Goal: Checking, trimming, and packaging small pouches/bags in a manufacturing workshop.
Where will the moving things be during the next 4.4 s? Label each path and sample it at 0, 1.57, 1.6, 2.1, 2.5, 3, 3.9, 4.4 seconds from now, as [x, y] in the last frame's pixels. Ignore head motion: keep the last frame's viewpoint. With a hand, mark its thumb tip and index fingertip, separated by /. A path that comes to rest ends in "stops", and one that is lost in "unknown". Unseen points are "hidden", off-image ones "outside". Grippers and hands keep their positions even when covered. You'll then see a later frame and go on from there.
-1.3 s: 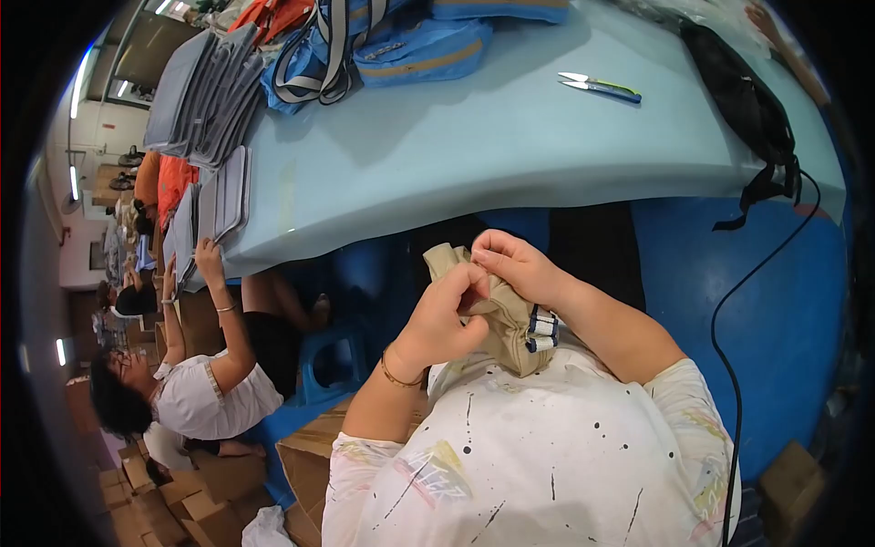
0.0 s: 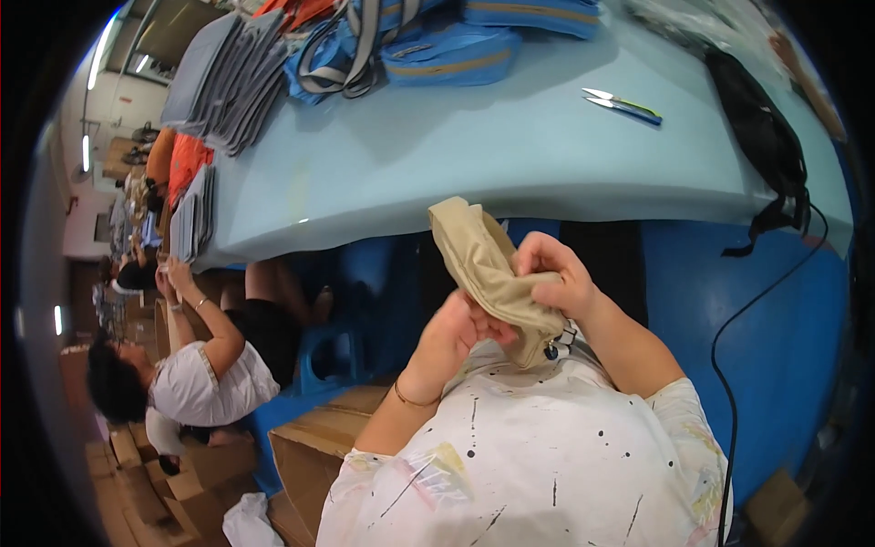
beige zippered pouch with striped strap: [498, 284] [481, 267] [482, 265] [515, 264] [515, 284] [493, 295] [547, 306] [549, 298]
left hand: [465, 298]/[502, 291] [516, 300]/[511, 294] [518, 301]/[512, 295] [505, 298]/[486, 289] [494, 260]/[483, 240] [499, 260]/[488, 286] [559, 275]/[553, 287] [552, 279]/[553, 275]
right hand: [538, 282]/[525, 270] [542, 315]/[529, 281] [545, 317]/[528, 274] [554, 268]/[549, 244] [555, 279]/[545, 260] [538, 263]/[532, 229] [575, 283]/[579, 266] [636, 108]/[636, 94]

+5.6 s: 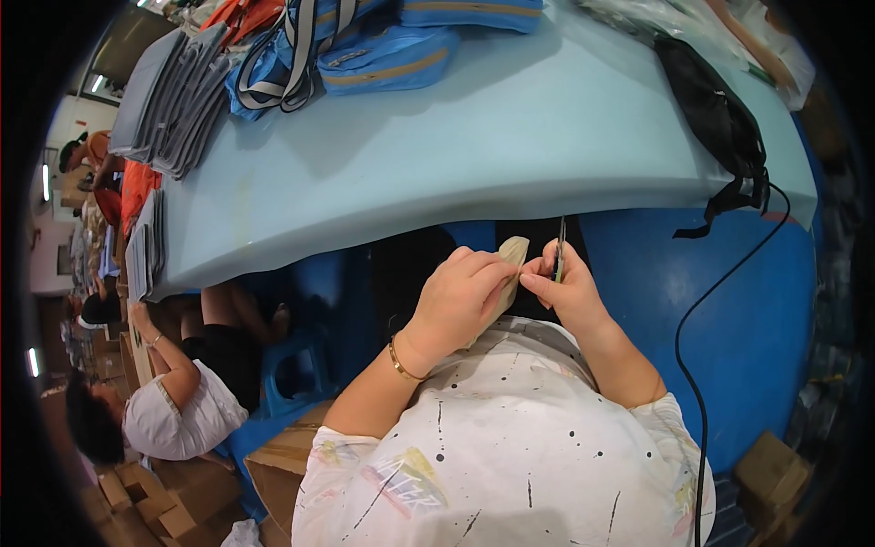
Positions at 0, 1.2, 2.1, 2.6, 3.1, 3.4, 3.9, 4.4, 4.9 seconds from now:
beige zippered pouch with striped strap: [500, 284] [504, 302] [498, 299] [482, 290] [466, 281] [442, 281] [377, 242] [406, 234] [425, 288]
blue and green thread snips: [559, 254] [557, 295] [569, 240] [533, 248] [551, 211] [595, 116] [609, 122] stops
left hand: [503, 280]/[514, 268] [514, 285]/[514, 281] [489, 264]/[488, 258] [475, 312]/[464, 273] [446, 308]/[426, 262] [407, 304]/[384, 273] [297, 276]/[323, 247] [350, 290]/[353, 271] [390, 291]/[355, 233]
right hand: [524, 276]/[546, 265] [566, 310]/[565, 278] [565, 265]/[569, 241] [511, 272]/[524, 249] [535, 227]/[546, 199] [593, 129]/[605, 106] [524, 222]/[514, 208] [480, 266]/[483, 220] [485, 293]/[466, 244]

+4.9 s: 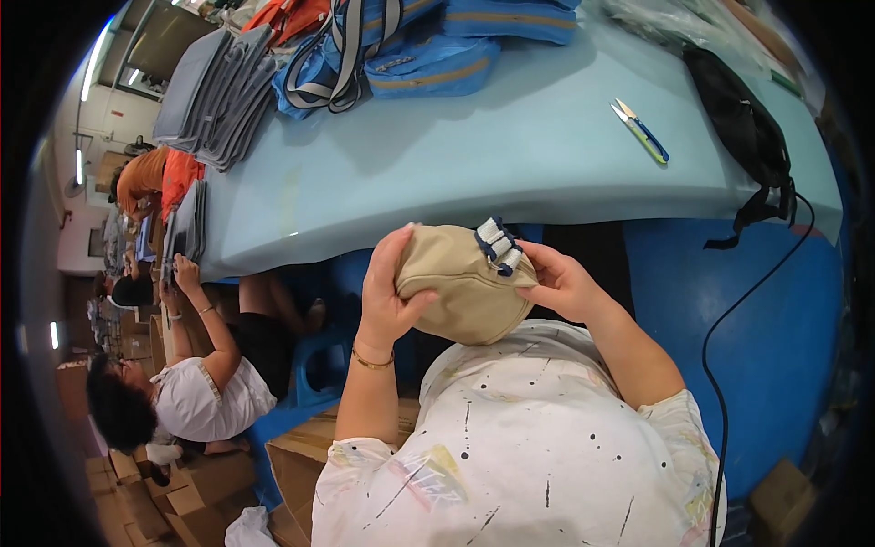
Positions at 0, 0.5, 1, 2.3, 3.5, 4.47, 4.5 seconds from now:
beige zippered pouch with striped strap: [465, 283] [469, 295] [459, 297] [466, 298] stops
blue and green thread snips: [641, 133] [641, 133] [641, 133] [631, 127] [530, 268] [613, 130] [615, 127]
left hand: [432, 283]/[401, 227] [436, 291]/[426, 258] [423, 266]/[423, 248] [479, 267]/[475, 255] [496, 278]/[503, 274] [469, 251]/[478, 263] [466, 249]/[475, 262]
right hand: [522, 292]/[505, 244] [507, 277]/[495, 260] [471, 256]/[470, 251] [631, 126]/[641, 116] [548, 280]/[532, 256] [610, 139]/[622, 117] [614, 133]/[625, 111]

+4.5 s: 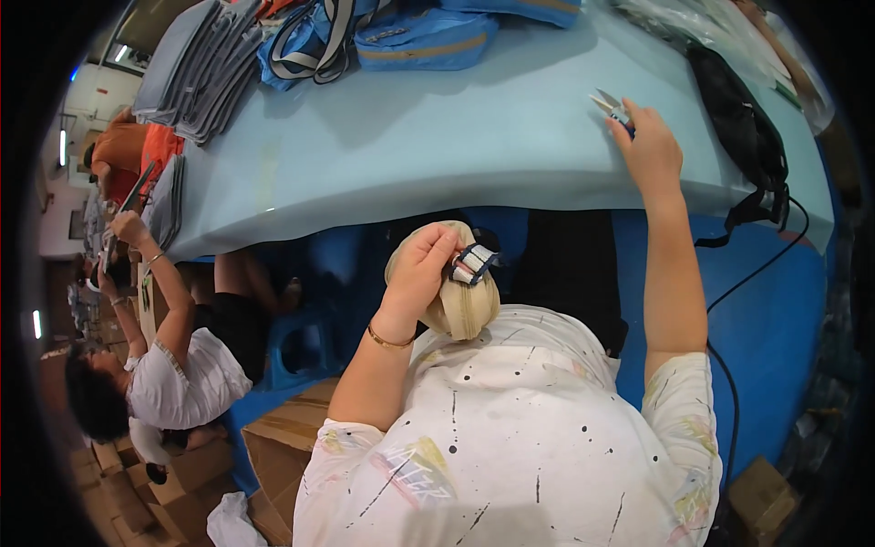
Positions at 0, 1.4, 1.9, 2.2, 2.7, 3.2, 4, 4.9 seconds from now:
beige zippered pouch with striped strap: [451, 282] [440, 286] [438, 280] [446, 277] [444, 275] [445, 275] [407, 284] [399, 285]
blue and green thread snips: [615, 115] [628, 111] [628, 113] [547, 187] [475, 261] [476, 262] [635, 112] [640, 120]
left hand: [452, 230]/[461, 243] [436, 274]/[423, 251] [432, 262]/[415, 242] [450, 268]/[425, 235] [453, 269]/[418, 227] [453, 269]/[417, 228] [360, 269]/[350, 226] [365, 288]/[342, 240]
right hand: [612, 121]/[625, 101] [472, 236]/[477, 230] [626, 111]/[630, 107] [538, 204]/[537, 186] [477, 285]/[477, 237] [482, 288]/[478, 242] [635, 112]/[647, 92] [492, 244]/[481, 227]

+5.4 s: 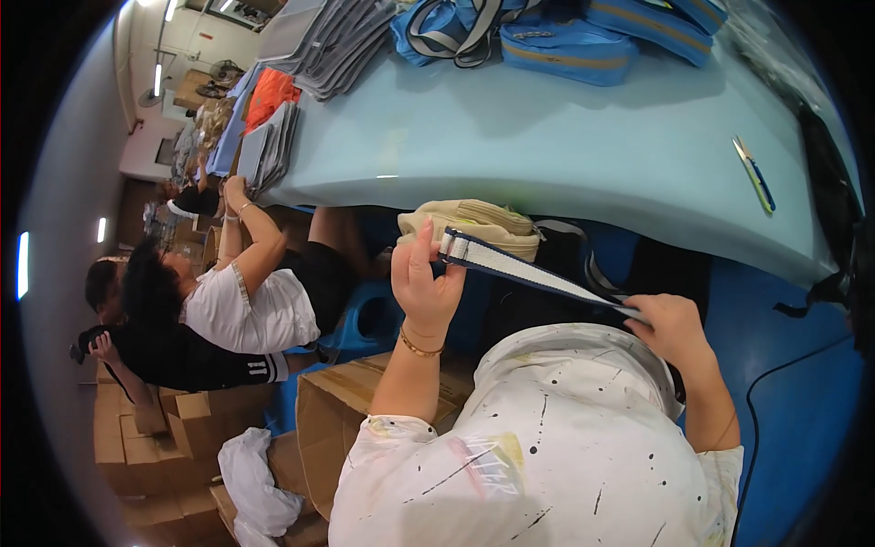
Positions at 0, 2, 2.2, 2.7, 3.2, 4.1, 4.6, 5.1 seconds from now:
beige zippered pouch with striped strap: [470, 235] [569, 268] [567, 267] [570, 273] [571, 273] [570, 270] [580, 276] [595, 280]
blue and green thread snips: [755, 175] [731, 184] [639, 302] [622, 308] [622, 307] [638, 277] [645, 254] [665, 219]
left hand: [452, 247]/[430, 220] [576, 277]/[578, 266] [577, 279]/[579, 272] [586, 293]/[589, 287] [586, 293]/[589, 286] [596, 288]/[591, 280] [593, 279]/[586, 259] [575, 280]/[566, 258]
right hand: [634, 324]/[632, 310] [735, 190]/[731, 185] [635, 321]/[632, 290] [628, 328]/[628, 296] [630, 327]/[625, 296] [604, 299]/[626, 279] [617, 270]/[629, 257] [653, 232]/[667, 205]

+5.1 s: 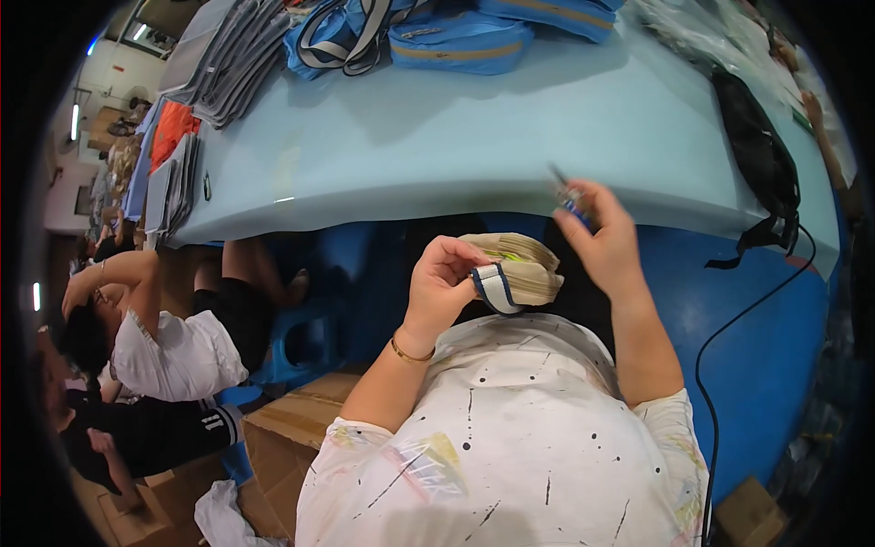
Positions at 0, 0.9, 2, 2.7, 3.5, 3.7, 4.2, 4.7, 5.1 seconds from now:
beige zippered pouch with striped strap: [506, 272] [462, 270] [474, 277] [395, 273] [440, 287] [464, 273] [471, 277] [455, 280] [444, 285]
blue and green thread snips: [571, 200] [654, 136] stops
left hand: [486, 276]/[473, 256] [468, 300]/[449, 290] [468, 301]/[459, 283] [294, 269]/[307, 260] [403, 309]/[398, 266] [444, 318]/[439, 281] [450, 285]/[456, 265] [418, 256]/[427, 246] [388, 266]/[395, 257]
right hand: [561, 214]/[573, 185] [499, 275]/[491, 269] [560, 241]/[562, 241] [483, 304]/[470, 273] [516, 286]/[497, 263] [530, 275]/[516, 261] [534, 270]/[537, 259] [527, 246]/[518, 218] [517, 266]/[508, 227]

